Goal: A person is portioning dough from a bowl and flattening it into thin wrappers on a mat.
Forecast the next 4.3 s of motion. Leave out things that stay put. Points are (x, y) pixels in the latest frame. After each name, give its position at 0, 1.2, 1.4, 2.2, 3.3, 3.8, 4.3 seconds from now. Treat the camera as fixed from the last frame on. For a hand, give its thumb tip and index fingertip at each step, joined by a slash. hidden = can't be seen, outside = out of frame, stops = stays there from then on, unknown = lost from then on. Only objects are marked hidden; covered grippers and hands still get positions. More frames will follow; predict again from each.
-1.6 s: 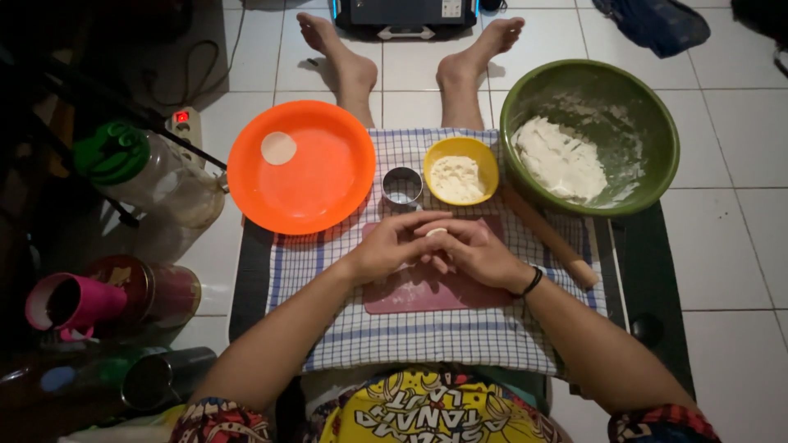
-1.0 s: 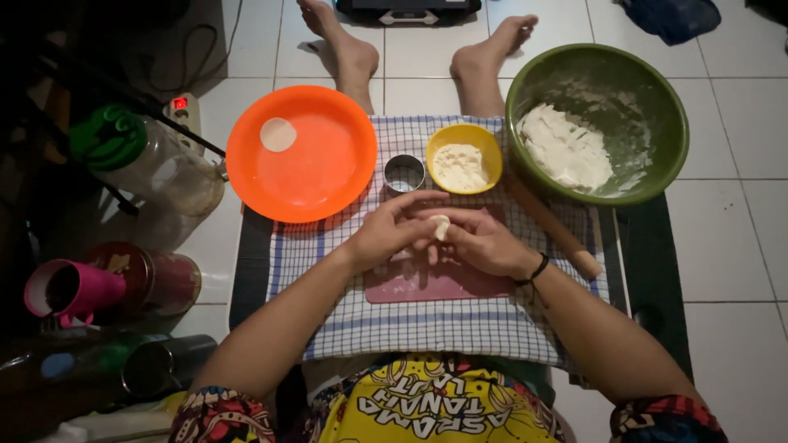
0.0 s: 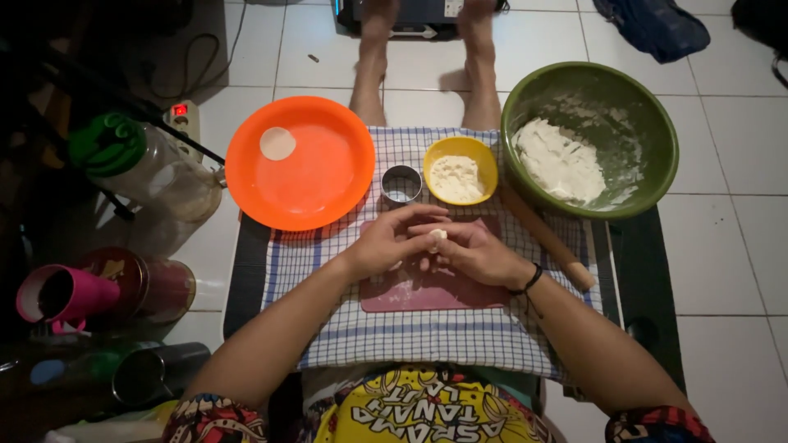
small piece of white dough: (437, 237) (432, 243) (430, 245) (425, 236) hidden (424, 249) (427, 240)
left hand: (433, 237)/(443, 207) (420, 217)/(439, 211) (421, 219)/(441, 214) (428, 216)/(447, 212) (452, 269)/(458, 254) unknown
right hand: (436, 240)/(414, 235) (427, 247)/(412, 240) (421, 252)/(411, 249) (444, 223)/(417, 218) (429, 245)/(418, 239) (430, 245)/(416, 239) (432, 239)/(414, 226)

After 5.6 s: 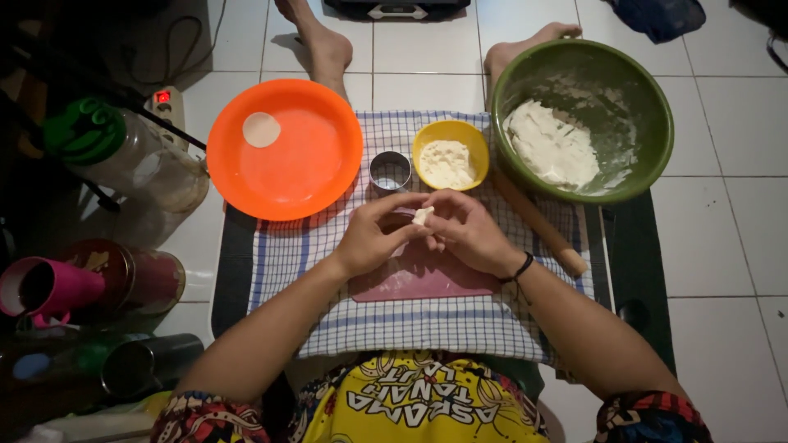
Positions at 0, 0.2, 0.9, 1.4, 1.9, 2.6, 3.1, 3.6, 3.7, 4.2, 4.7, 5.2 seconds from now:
small piece of white dough: (422, 217) (419, 212) (428, 221) (416, 228) (418, 228) (418, 227) (422, 230) (433, 234) (433, 237) (428, 234) (429, 228) (424, 229)
left hand: (430, 233)/(431, 194) (432, 224)/(430, 193) (429, 223)/(425, 216) (410, 211)/(419, 214) (408, 199)/(409, 192) (425, 232)/(421, 217) (423, 227)/(421, 216) (407, 203)/(420, 217) (411, 203)/(423, 214) (420, 210)/(426, 217) (426, 232)/(425, 219) (427, 239)/(427, 221)
right hand: (427, 217)/(422, 201) (429, 209)/(419, 203) (434, 204)/(421, 202) (425, 220)/(417, 206) (430, 221)/(413, 212) (421, 230)/(406, 220) (425, 223)/(411, 224) (428, 233)/(422, 238) (429, 234)/(423, 237) (427, 231)/(420, 235) (432, 225)/(430, 209) (421, 233)/(416, 208)

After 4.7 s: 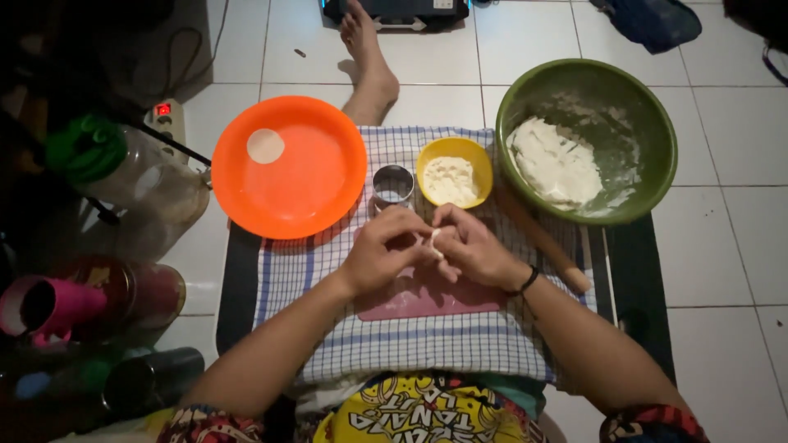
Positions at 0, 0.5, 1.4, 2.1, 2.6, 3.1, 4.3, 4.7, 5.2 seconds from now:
left hand: (431, 247)/(431, 234) (432, 254)/(433, 236) (430, 236)/(432, 218) (434, 241)/(436, 224) (426, 241)/(430, 225) (430, 238)/(432, 224) (426, 232)/(431, 222) (435, 239)/(441, 228) (422, 229)/(428, 215)

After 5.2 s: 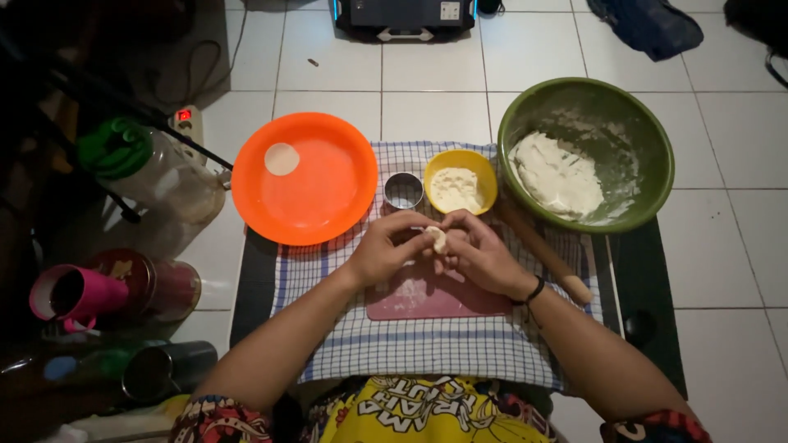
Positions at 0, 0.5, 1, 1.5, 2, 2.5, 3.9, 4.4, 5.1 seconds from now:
small piece of white dough: (437, 239) (433, 233) (435, 236) (430, 235) (434, 246) (426, 264) (428, 270) stops
left hand: (433, 238)/(439, 225) (434, 238)/(433, 220) (432, 241)/(440, 231) (433, 243)/(437, 228) (440, 248)/(445, 231) (421, 230)/(432, 229) (426, 229)/(418, 258) (425, 228)/(421, 255) (424, 228)/(426, 251)
right hand: (445, 236)/(443, 220) (435, 243)/(430, 228) (437, 241)/(441, 220) (450, 231)/(442, 223) (434, 240)/(425, 236) (423, 265)/(413, 261) (427, 279)/(419, 263) stops

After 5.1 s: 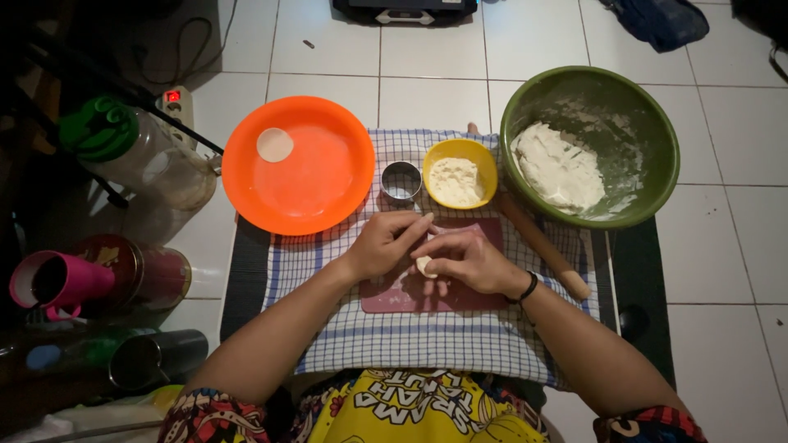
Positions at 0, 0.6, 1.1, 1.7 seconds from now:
right hand: (426, 267)/(415, 258) (430, 257)/(420, 252) (434, 252)/(414, 247) (431, 276)/(416, 251)

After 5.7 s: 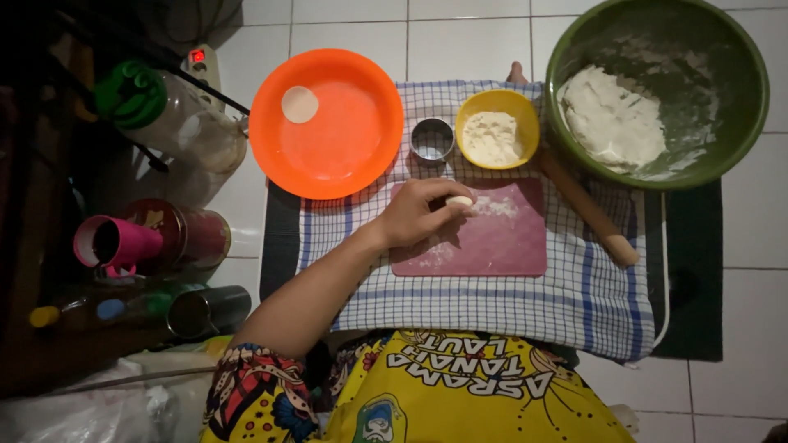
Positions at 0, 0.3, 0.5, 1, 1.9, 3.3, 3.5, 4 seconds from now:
small piece of white dough: (459, 202) (459, 202) (460, 196) (463, 203) (465, 212) (459, 224) (467, 205) (466, 213)
left hand: (467, 212)/(471, 204) (468, 208)/(471, 204) (471, 202)/(475, 204) (468, 202)/(489, 198) (463, 200)/(473, 190) (470, 204)/(463, 224) (467, 192)/(459, 227) (468, 193)/(452, 227)

